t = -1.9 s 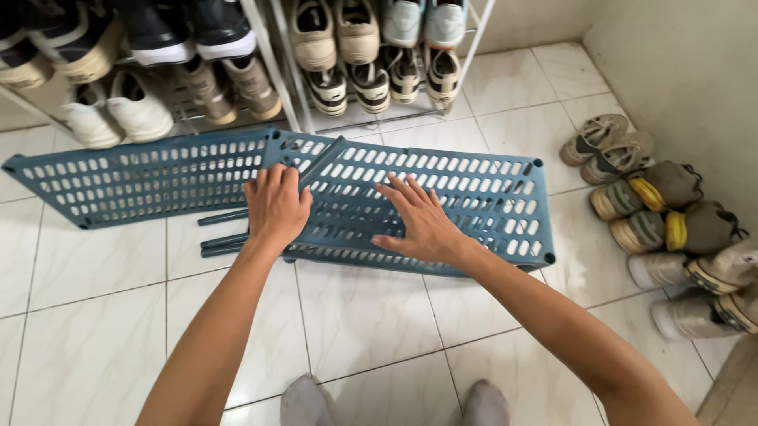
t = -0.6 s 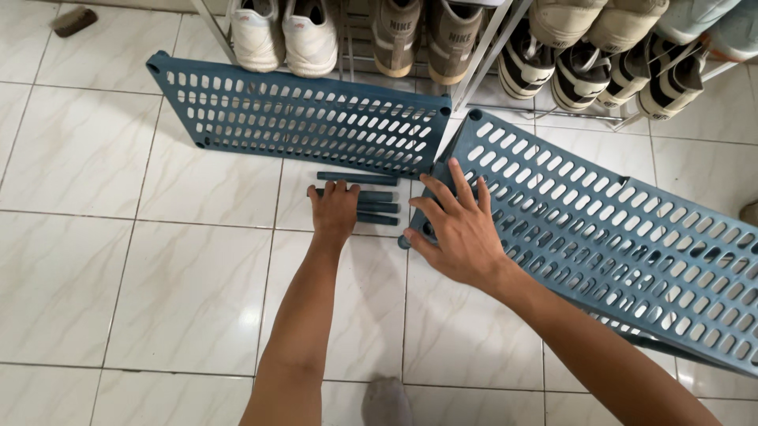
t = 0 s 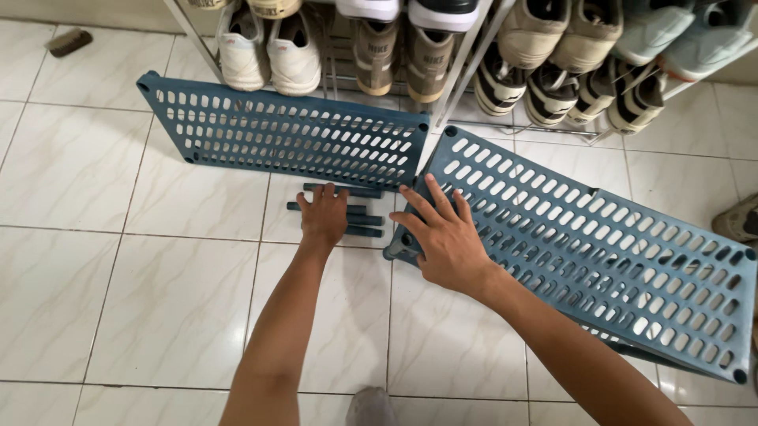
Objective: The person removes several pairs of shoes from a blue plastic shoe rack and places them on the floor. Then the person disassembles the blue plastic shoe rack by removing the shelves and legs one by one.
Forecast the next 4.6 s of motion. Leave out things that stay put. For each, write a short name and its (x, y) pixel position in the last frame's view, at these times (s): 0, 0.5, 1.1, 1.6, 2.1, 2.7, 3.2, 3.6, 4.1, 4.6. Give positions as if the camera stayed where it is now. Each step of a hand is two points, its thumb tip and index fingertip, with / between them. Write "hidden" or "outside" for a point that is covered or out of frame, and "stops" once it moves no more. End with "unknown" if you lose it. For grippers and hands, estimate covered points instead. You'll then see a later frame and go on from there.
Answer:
blue plastic shoe rack: (586, 248) (679, 270) (733, 260) (729, 255) (728, 255) (733, 252) (729, 253) (738, 263) (744, 275) (628, 237)
left hand: (332, 212)/(343, 193) (444, 259)/(455, 231) (541, 263)/(531, 246) (551, 260)/(542, 246) (532, 249)/(538, 256) (542, 260)/(533, 269) (532, 265)/(523, 268) (519, 288)/(520, 260) (560, 241)/(541, 247) (469, 201)/(456, 207)
right hand: (424, 256)/(395, 217) (508, 274)/(481, 236) (554, 266)/(550, 215) (563, 268)/(549, 216) (564, 268)/(545, 227) (563, 277)/(555, 235) (573, 281)/(548, 244) (570, 297)/(568, 240) (594, 266)/(592, 247) (613, 267)/(608, 249)

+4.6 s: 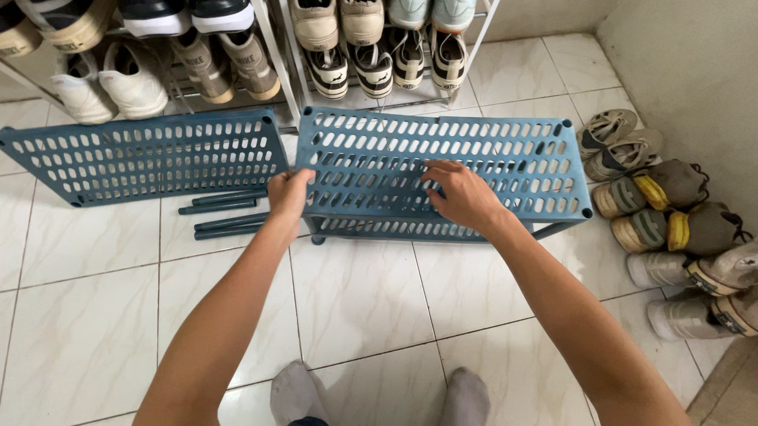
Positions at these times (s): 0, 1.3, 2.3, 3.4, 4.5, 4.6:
blue plastic shoe rack: (441, 166) (428, 177) (429, 172) (429, 162) (420, 170) (413, 171)
left hand: (311, 172)/(309, 181) (521, 213)/(540, 200) (509, 208)/(530, 193) (505, 203)/(526, 189) (482, 223)/(505, 208) (476, 229)/(500, 213)
right hand: (432, 193)/(425, 180) (539, 224)/(551, 219) (553, 219)/(555, 212) (542, 227)/(539, 230) (560, 212)/(561, 193) (550, 212)/(553, 195)

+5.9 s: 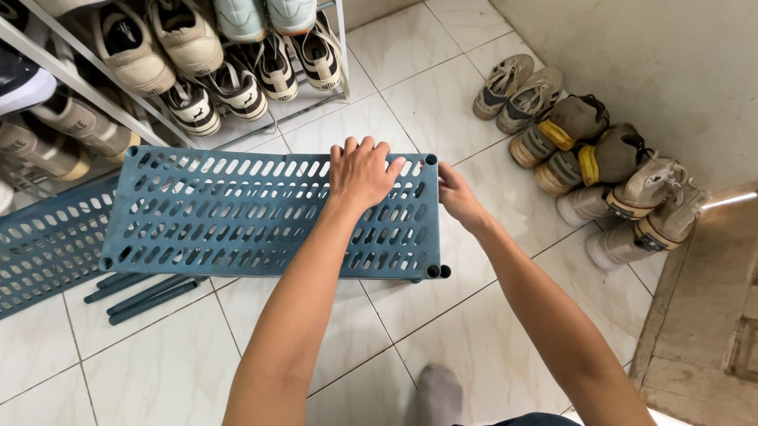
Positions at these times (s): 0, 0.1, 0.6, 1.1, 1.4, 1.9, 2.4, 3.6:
left hand: (401, 161)/(384, 159) (403, 161)/(388, 157) (443, 179)/(425, 163) (443, 193)/(423, 163) (441, 186)/(422, 165) (438, 191)/(420, 165) (440, 183)/(420, 162) (436, 191)/(422, 164)
right hand: (430, 184)/(422, 165) (423, 182)/(417, 166) (421, 179)/(418, 178) (415, 188)/(415, 182) (418, 185)/(416, 185) (416, 192)/(411, 174) (416, 178)/(407, 182) (414, 174)/(410, 176)

